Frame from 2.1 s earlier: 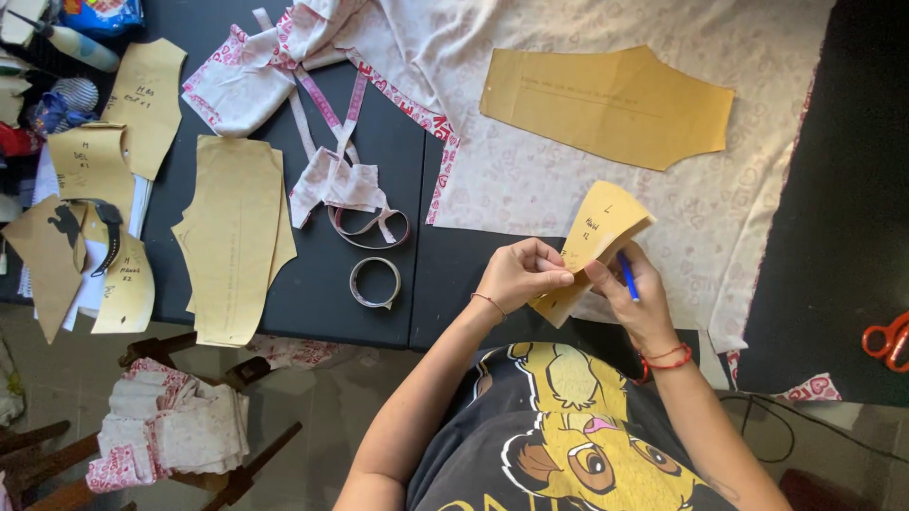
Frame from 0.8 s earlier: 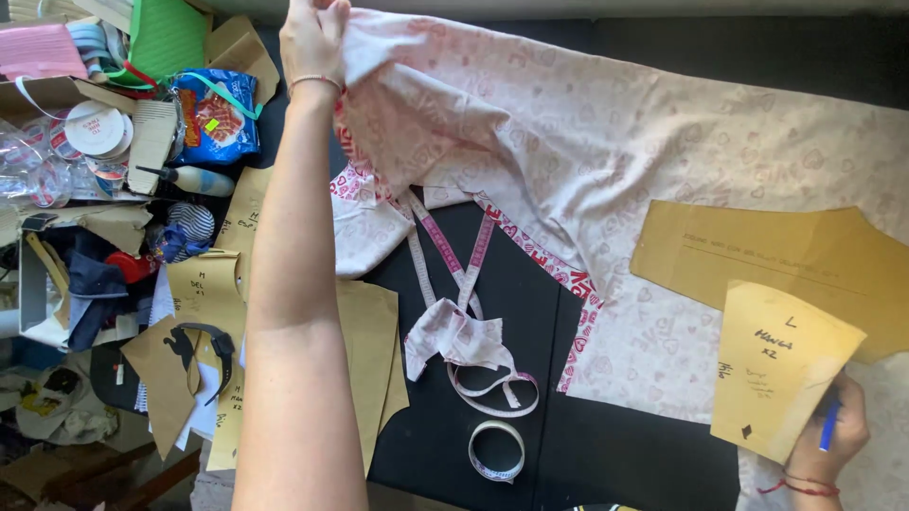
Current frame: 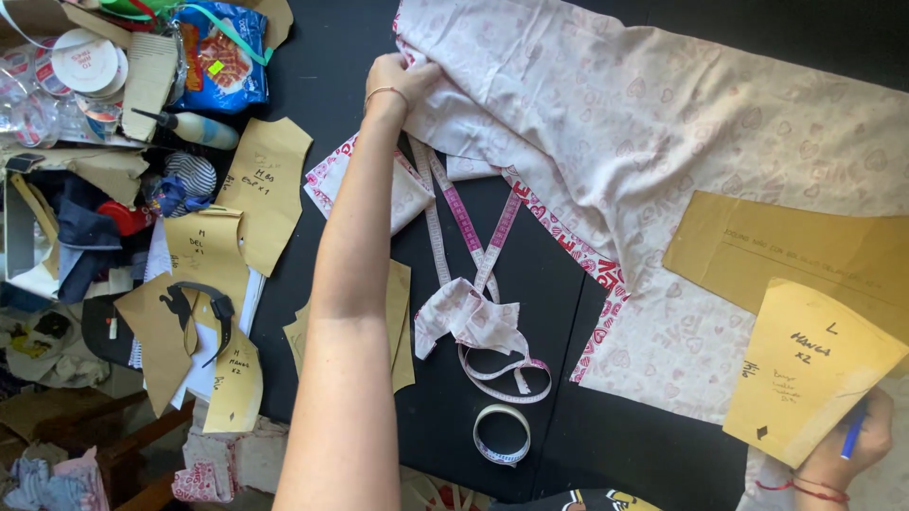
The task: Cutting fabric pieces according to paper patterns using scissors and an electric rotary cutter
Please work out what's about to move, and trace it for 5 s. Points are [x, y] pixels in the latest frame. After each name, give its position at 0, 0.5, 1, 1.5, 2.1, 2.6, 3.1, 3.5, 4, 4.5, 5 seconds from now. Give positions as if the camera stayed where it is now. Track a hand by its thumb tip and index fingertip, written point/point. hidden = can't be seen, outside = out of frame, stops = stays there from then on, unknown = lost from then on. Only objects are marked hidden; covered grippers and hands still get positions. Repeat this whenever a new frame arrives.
small yellow sleeve pattern marked L: [807, 369] [812, 361] [808, 363] [778, 352] [490, 271] [506, 291] stops
blue pen: [854, 429] [860, 428] [861, 429] [826, 422] [886, 429] [908, 485] [887, 496] [892, 509] outside outside outside
large heart-print fabric sheet: [724, 177] [735, 181] [726, 164] [769, 351] [769, 351] [769, 351] [766, 394] [778, 402] [782, 410] [773, 407] [792, 339]
long brown paper leg pattern: [795, 255] [795, 255] [795, 255] [795, 255] [795, 255] [795, 255] [795, 255] [795, 255] [795, 255] [795, 255] outside
left hand: [436, 66]/[415, 79] [667, 208]/[669, 195] [570, 95]/[573, 86] [503, 197]/[497, 169] [501, 295]/[438, 257] [719, 490]/[750, 487] outside outside outside outside outside
right hand: [835, 384]/[851, 385] [841, 374]/[840, 387] [828, 372]/[849, 374] [794, 386]/[809, 380] [841, 414]/[866, 390] [875, 476]/[886, 440] [855, 484]/[869, 459] [865, 492]/[874, 468] [866, 508]/[883, 488] outside outside

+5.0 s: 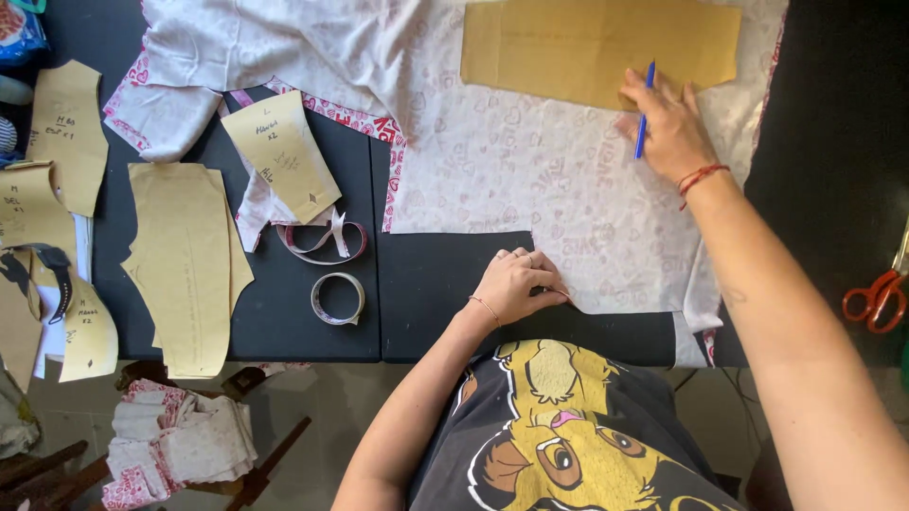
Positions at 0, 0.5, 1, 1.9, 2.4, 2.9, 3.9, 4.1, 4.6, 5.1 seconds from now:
small yellow sleeve pattern marked L: [284, 156] [279, 154] [337, 98] [621, 232] [630, 234] [720, 212] [652, 179] [637, 187] [626, 196] [631, 198]
blue pen: [645, 111] [602, 160] [663, 277] [698, 263] [688, 261] [795, 307] [733, 212] [711, 229] [709, 234] [711, 236]
large heart-print fabric sheet: [540, 149] [547, 128] [547, 128] [547, 128] [547, 128] [547, 128] [547, 128] [529, 132] [517, 142] [529, 135]
left hand: [564, 297]/[561, 293] [338, 184]/[314, 174] [346, 184]/[348, 164] [576, 292]/[590, 248] [583, 283]/[581, 230] [592, 185]/[606, 211] [622, 188]/[635, 184] [584, 307]/[570, 286] [589, 273]/[578, 267] [629, 249]/[641, 211]
right hand: [615, 123]/[619, 93] [579, 172]/[575, 137] [633, 265]/[642, 240] [665, 248]/[681, 243] [681, 250]/[689, 250] [753, 264]/[765, 253] [697, 213]/[732, 186] [676, 231]/[713, 201] [682, 230]/[711, 206] [680, 232]/[709, 210]

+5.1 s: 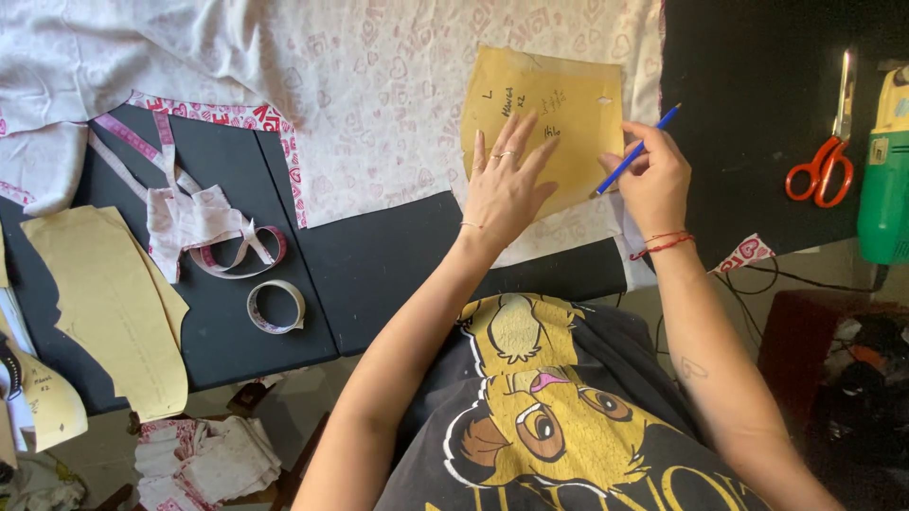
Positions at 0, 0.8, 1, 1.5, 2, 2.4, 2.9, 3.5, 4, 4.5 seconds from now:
small yellow sleeve pattern marked L: [544, 131] [549, 127] [561, 127] [575, 121] stops
blue pen: [635, 152] [652, 156] [666, 155] [675, 157] [733, 142] [740, 135] [686, 142] [580, 48] [705, 67] [539, 184]
left hand: [553, 186]/[554, 142] [586, 184]/[575, 121] [596, 184]/[587, 119] [613, 181]/[605, 116] [620, 183]/[616, 113] [624, 182]/[616, 113] [626, 181]/[622, 112] [630, 184]/[613, 124] [629, 180]/[622, 115] [630, 176]/[617, 161]
right hand: [604, 155]/[626, 124] [618, 154]/[638, 130] [634, 150]/[654, 132] [647, 148]/[667, 132] [728, 108]/[720, 90] [728, 96]/[718, 80] [672, 124]/[670, 98] [560, 40]/[560, 39] [675, 64]/[679, 52] [531, 210]/[532, 207]

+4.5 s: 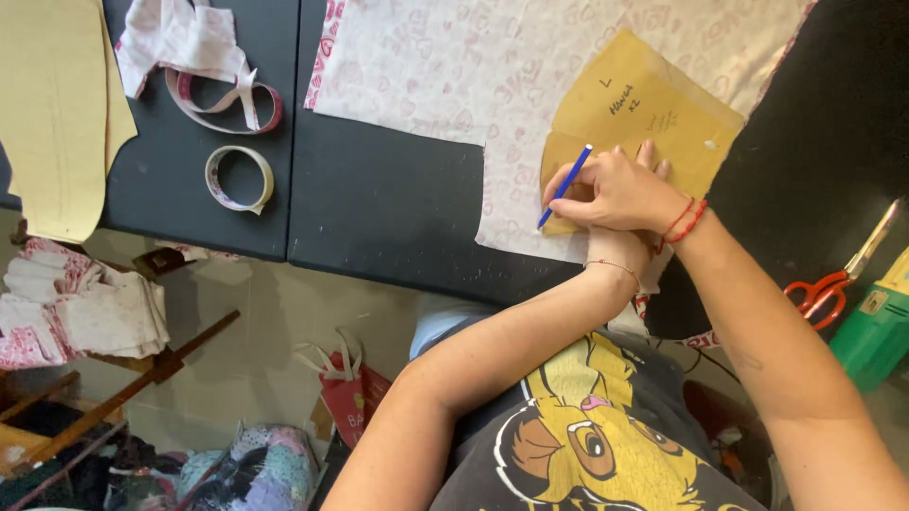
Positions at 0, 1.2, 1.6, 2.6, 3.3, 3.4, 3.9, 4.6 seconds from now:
small yellow sleeve pattern marked L: [632, 139] [632, 139] [632, 139] [632, 139] [621, 122] [562, 121] [337, 184] [337, 184]
blue pen: [564, 187] [702, 25] [647, 222] [687, 225] [793, 235] stops
green electric rotary cutter: [876, 326] [876, 326] [876, 326] [876, 326] outside outside outside [805, 284]
left hand: [648, 222]/[642, 202] [587, 195]/[614, 178] [559, 202]/[587, 205] [539, 225]/[608, 177] [559, 144]/[545, 93] [498, 143]/[471, 102] [497, 259]/[496, 255] [675, 301]/[682, 291]
right hand: [550, 208]/[552, 205] [666, 40]/[666, 38] [615, 220]/[614, 205] [655, 229]/[645, 226] [864, 291]/outside [854, 295]/outside outside/[907, 316] [790, 303]/[787, 252]

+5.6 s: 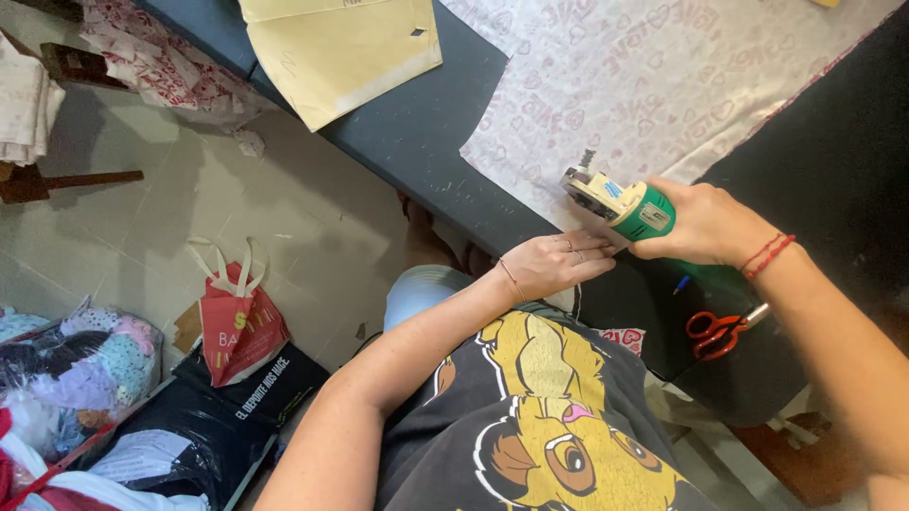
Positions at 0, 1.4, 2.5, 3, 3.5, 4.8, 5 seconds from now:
green electric rotary cutter: [643, 216] [521, 160] outside outside [631, 58] [871, 156] [860, 138]
left hand: [592, 263]/[614, 260] [484, 155]/[491, 150] [458, 136]/[466, 130] [456, 127]/[465, 123] [466, 139]/[471, 134] [699, 175]/[715, 174] [693, 180]/[713, 174]
right hand: [640, 252]/[640, 207] [488, 185]/[537, 208] outside/[580, 76] outside/[617, 40] [582, 118]/[591, 142] [769, 214]/[786, 180] [761, 200]/[787, 173]

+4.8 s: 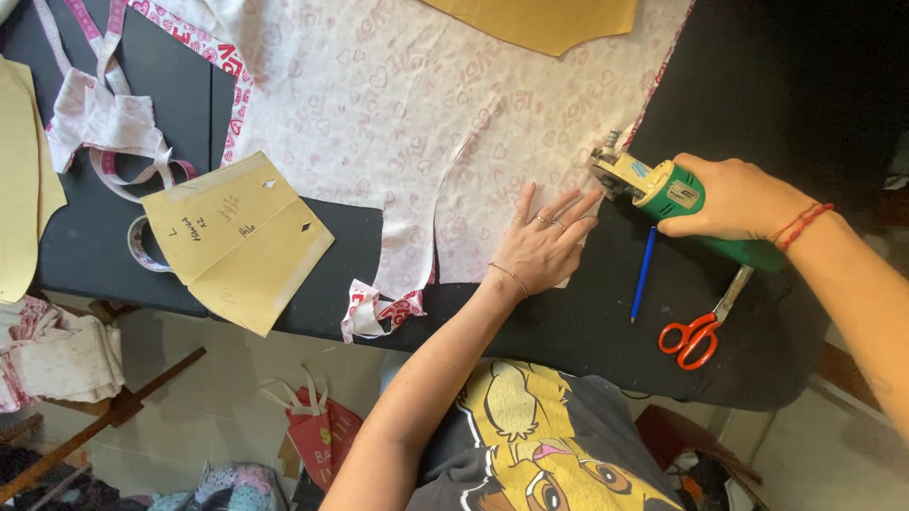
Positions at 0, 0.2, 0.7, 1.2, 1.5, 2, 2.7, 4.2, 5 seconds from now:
green electric rotary cutter: [679, 196] [663, 186] [623, 155] [582, 130] [565, 116] [733, 212] hidden hidden hidden
sleeve-shaped fabric piece: hidden hidden hidden hidden [501, 204] [496, 188] [417, 230] [74, 178] outside
left hand: [578, 230]/[590, 224] [577, 234]/[590, 223] [576, 233]/[592, 220] [584, 242]/[593, 217] [583, 233]/[579, 231] [476, 196]/[474, 185] [398, 224]/[393, 149] [11, 162]/outside outside
right hand: [662, 232]/[670, 187] [648, 223]/[665, 183] [608, 192]/[630, 159] [554, 163]/[582, 121] [538, 155]/[564, 111] [692, 236]/[743, 190] [627, 188]/[623, 191] [67, 171]/[85, 152] outside

